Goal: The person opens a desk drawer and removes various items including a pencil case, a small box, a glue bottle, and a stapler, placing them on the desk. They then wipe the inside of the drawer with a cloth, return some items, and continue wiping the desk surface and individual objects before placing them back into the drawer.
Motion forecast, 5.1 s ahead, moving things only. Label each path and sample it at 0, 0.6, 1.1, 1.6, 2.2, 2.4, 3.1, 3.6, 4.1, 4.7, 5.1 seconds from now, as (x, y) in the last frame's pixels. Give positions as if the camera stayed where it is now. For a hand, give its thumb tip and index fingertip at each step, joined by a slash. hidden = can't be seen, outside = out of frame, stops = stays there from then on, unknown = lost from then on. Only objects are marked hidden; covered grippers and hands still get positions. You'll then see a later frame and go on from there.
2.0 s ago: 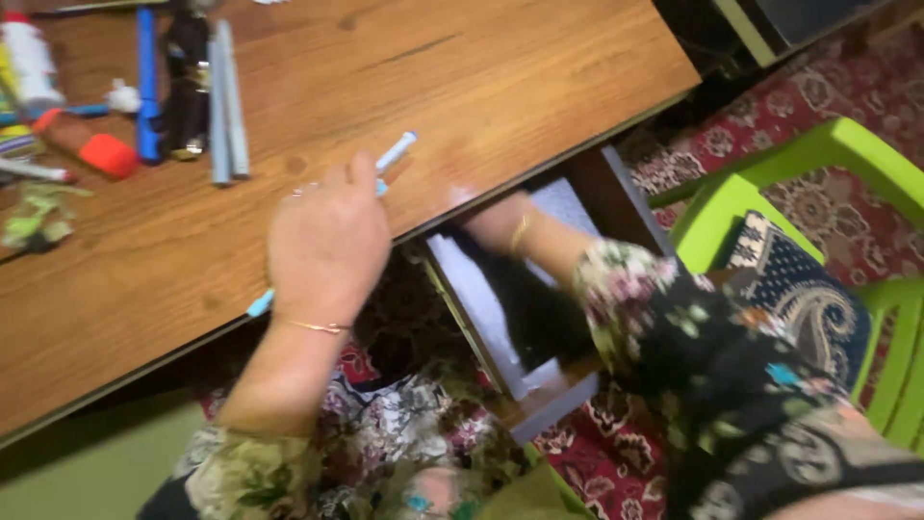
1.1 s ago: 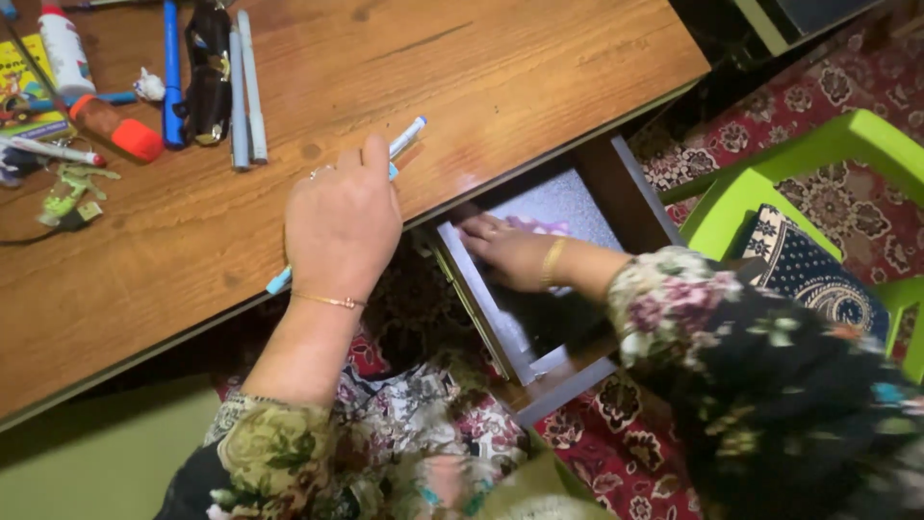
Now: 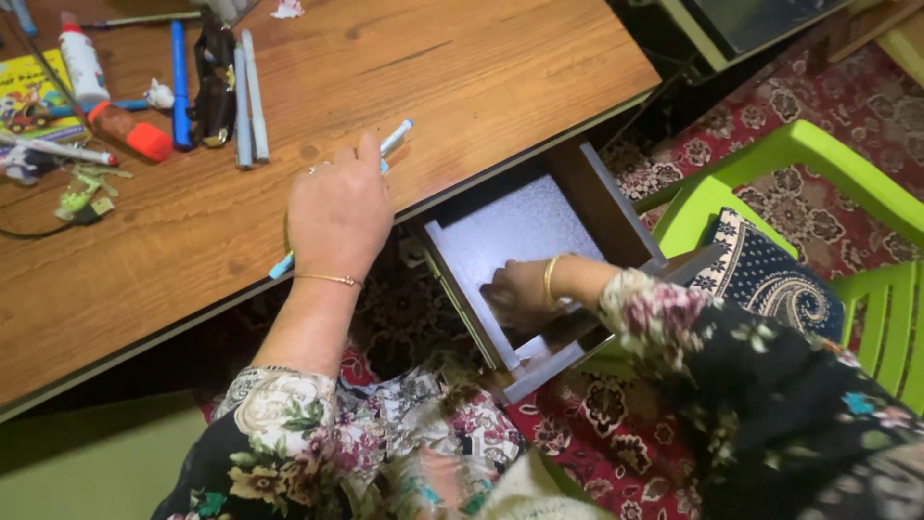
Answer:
purple and white cloth: (505, 300) (510, 251) (470, 222) (509, 223) (564, 225) (535, 308) (435, 246) (410, 217) (405, 221) (414, 234) (420, 243)
light blue markers: (342, 199) (346, 198) (340, 198) (339, 194) (341, 194) (339, 193) (346, 190) (340, 195) (341, 191) (432, 184) (432, 161)
left hand: (373, 168)/(365, 164) (373, 163)/(365, 162) (370, 167)/(364, 165) (373, 167)/(362, 159) (372, 163)/(360, 161) (371, 165)/(363, 160) (374, 166)/(367, 157) (372, 164)/(364, 162) (370, 162)/(361, 157) (481, 171)/(466, 160) (494, 164)/(468, 153)
right hand: (508, 302)/(503, 294) (519, 287)/(500, 257) (471, 234)/(474, 209) (448, 225)/(425, 174) (530, 291)/(556, 240) (522, 326)/(540, 308) (453, 286)/(460, 255) (414, 219)/(409, 207) (407, 223)/(410, 221) (414, 233)/(422, 223) (439, 274)/(446, 270)

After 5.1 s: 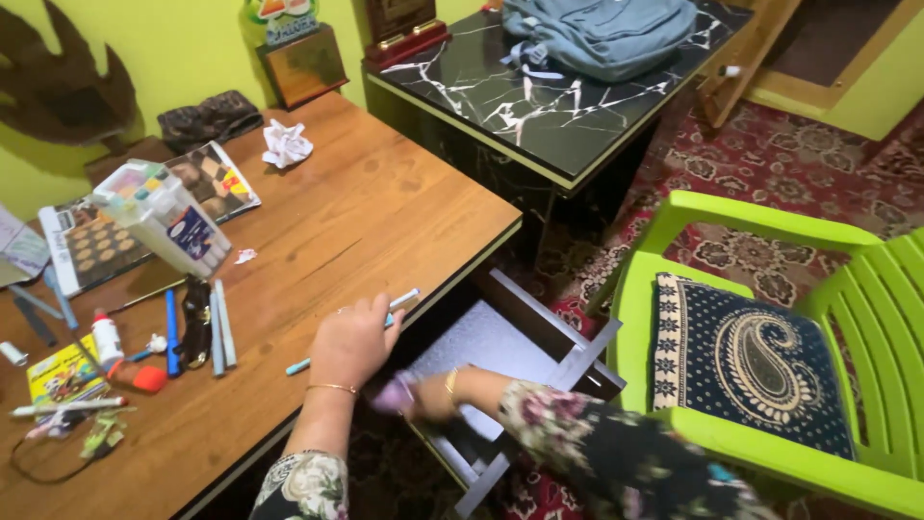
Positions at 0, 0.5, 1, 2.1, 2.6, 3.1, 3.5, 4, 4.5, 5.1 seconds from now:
purple and white cloth: (393, 393) (451, 453) hidden (500, 304) (521, 393) (595, 308) (524, 304) (495, 336) (472, 375) (396, 388)
light blue markers: (354, 331) (353, 333) (354, 337) (352, 337) (363, 341) (538, 402) (516, 426) (504, 437) stops
pair of grey pens: (221, 328) (221, 328) (221, 328) (221, 328) (221, 328) (221, 328) (221, 328) (221, 328) (232, 313) (294, 314)
left hand: (403, 315)/(381, 315) (402, 316)/(381, 315) (401, 317)/(378, 320) (403, 317)/(381, 317) (409, 325)/(396, 323) (524, 387)/(517, 367) (506, 416)/(510, 409) (243, 345)/(225, 343) (256, 342)/(236, 328) (314, 369)/(326, 362)
right hand: (416, 415)/(425, 409) (476, 453)/(455, 433) (486, 298)/(484, 288) (528, 313)/(503, 274) (557, 373)/(547, 371) (622, 334)/(607, 305) (547, 319)/(535, 296) (524, 320)/(484, 302) (494, 360)/(463, 347) (441, 367)/(383, 365)

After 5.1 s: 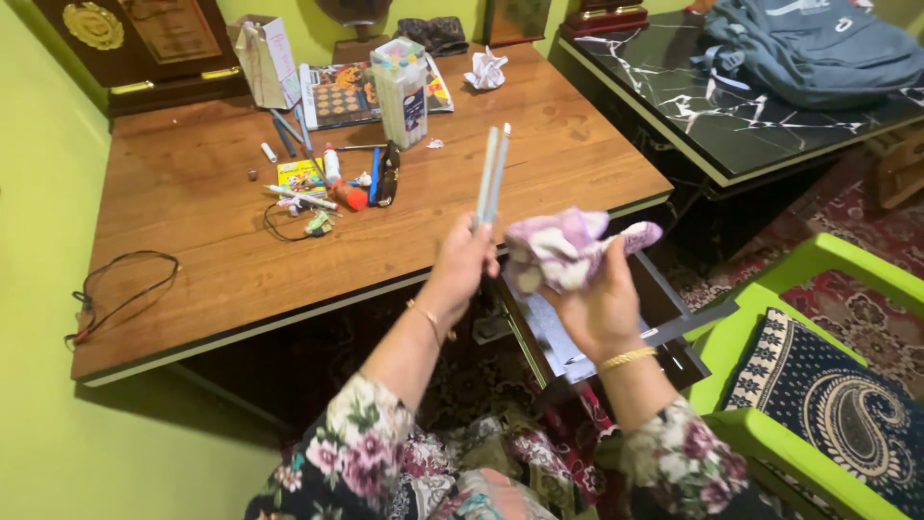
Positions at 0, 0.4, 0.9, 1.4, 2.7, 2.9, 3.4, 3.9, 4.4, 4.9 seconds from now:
purple and white cloth: (563, 250) (520, 249) (548, 252) (564, 298) (696, 294) (671, 294) (657, 286) (644, 287) (609, 296) (618, 288)
pair of grey pens: (492, 181) (535, 232) (538, 305) (547, 294) (555, 292) (590, 304) (593, 358) (579, 339) stops
dark sunglasses: (388, 175) (388, 175) (388, 175) (388, 175) (388, 175) (388, 175) (388, 175) (388, 175) (395, 156) (440, 139)
left hand: (489, 228)/(496, 228) (526, 307)/(524, 303) (538, 330)/(533, 335) (533, 338)/(538, 357) (559, 265)/(552, 271) (608, 300)/(598, 293) (603, 338)/(604, 337) (528, 241)/(524, 236) (397, 170)/(391, 168) (437, 151)/(426, 150)
right hand: (609, 243)/(558, 231) (519, 254)/(526, 226) (550, 245)/(546, 219) (601, 306)/(572, 290) (686, 294)/(702, 274) (669, 312)/(678, 282) (652, 295)/(666, 280) (643, 296)/(659, 288) (616, 318)/(611, 285) (619, 297)/(619, 268)

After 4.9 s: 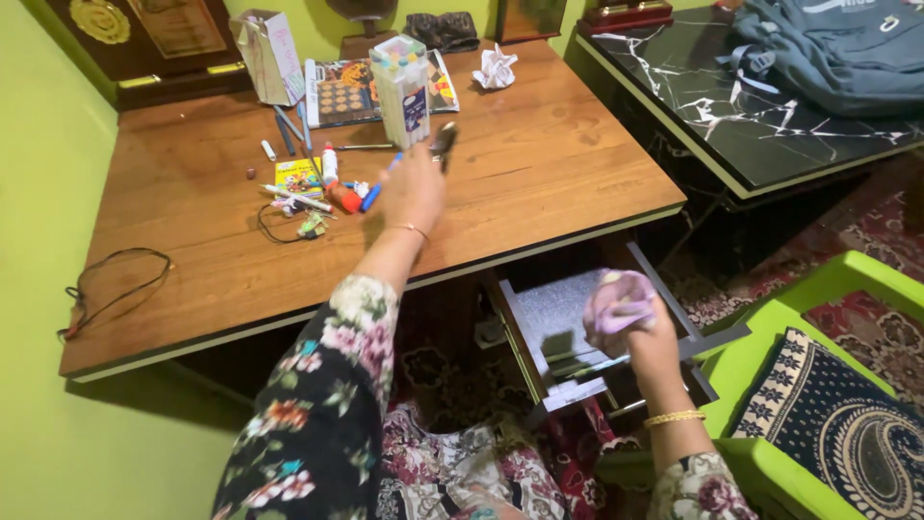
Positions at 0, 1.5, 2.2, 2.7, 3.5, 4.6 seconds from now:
purple and white cloth: (619, 309) (603, 276) (562, 305) (535, 317) (548, 328) (544, 327)
dark sunglasses: (439, 147) (566, 326) (535, 344) (499, 316) (508, 333) (509, 335)
left hand: (435, 159)/(425, 158) (519, 370)/(513, 361) (504, 417)/(490, 390) (455, 325)/(461, 313) (467, 351)/(468, 333) (473, 356)/(467, 338)
right hand: (619, 319)/(621, 287) (592, 280)/(600, 269) (561, 287)/(553, 289) (543, 331)/(519, 319) (522, 324)/(525, 308) (555, 301)/(526, 313)

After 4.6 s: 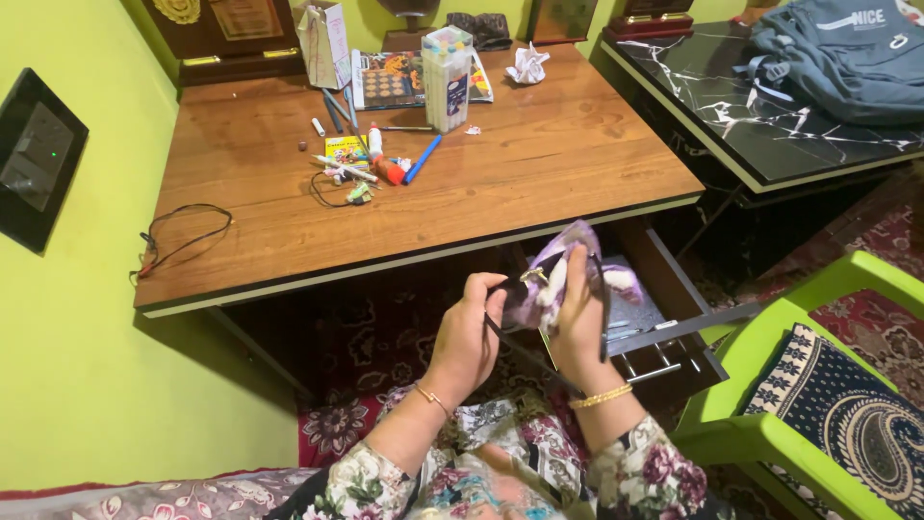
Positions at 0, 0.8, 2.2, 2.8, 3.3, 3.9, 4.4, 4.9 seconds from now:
purple and white cloth: (566, 277) (548, 288) (552, 282) (537, 298) (536, 298) (560, 310) (565, 272) (567, 269)
dark sunglasses: (537, 277) (541, 268) (555, 263) (552, 284) (547, 281) (518, 275) (528, 272) (530, 285)
left hand: (505, 294)/(500, 279) (515, 314)/(505, 267) (518, 306)/(514, 268) (503, 305)/(502, 272) (505, 308)/(504, 272) (476, 287)/(476, 265) (483, 303)/(487, 272) (486, 307)/(487, 277)
right hand: (577, 253)/(550, 266) (512, 296)/(512, 290) (527, 270)/(524, 282) (527, 285)/(514, 293) (513, 290)/(505, 299) (581, 285)/(551, 285) (550, 266)/(549, 259) (536, 264)/(547, 255)

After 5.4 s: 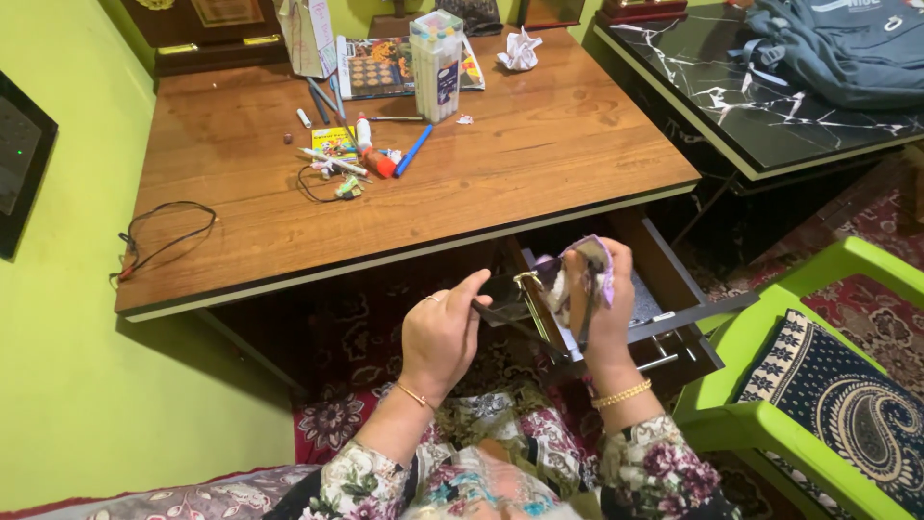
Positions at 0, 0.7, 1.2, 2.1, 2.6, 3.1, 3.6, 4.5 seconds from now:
purple and white cloth: (577, 274) (538, 300) (528, 303) (576, 354) (595, 334) (655, 301) (643, 303) (607, 271)
dark sunglasses: (528, 283) (547, 274) (539, 274) (535, 304) (561, 283) (587, 269) (600, 263) hidden
left hand: (475, 303)/(484, 273) (508, 310)/(505, 277) (492, 321)/(493, 295) (491, 308)/(502, 275) (522, 290)/(532, 278) (577, 268)/(580, 273) (600, 275)/(596, 263) (418, 162)/(416, 161)
right hand: (570, 258)/(582, 250) (523, 280)/(512, 283) (504, 292)/(504, 294) (580, 306)/(565, 310) (610, 291)/(603, 270) (674, 261)/(676, 259) (645, 270)/(648, 270) (635, 235)/(610, 234)

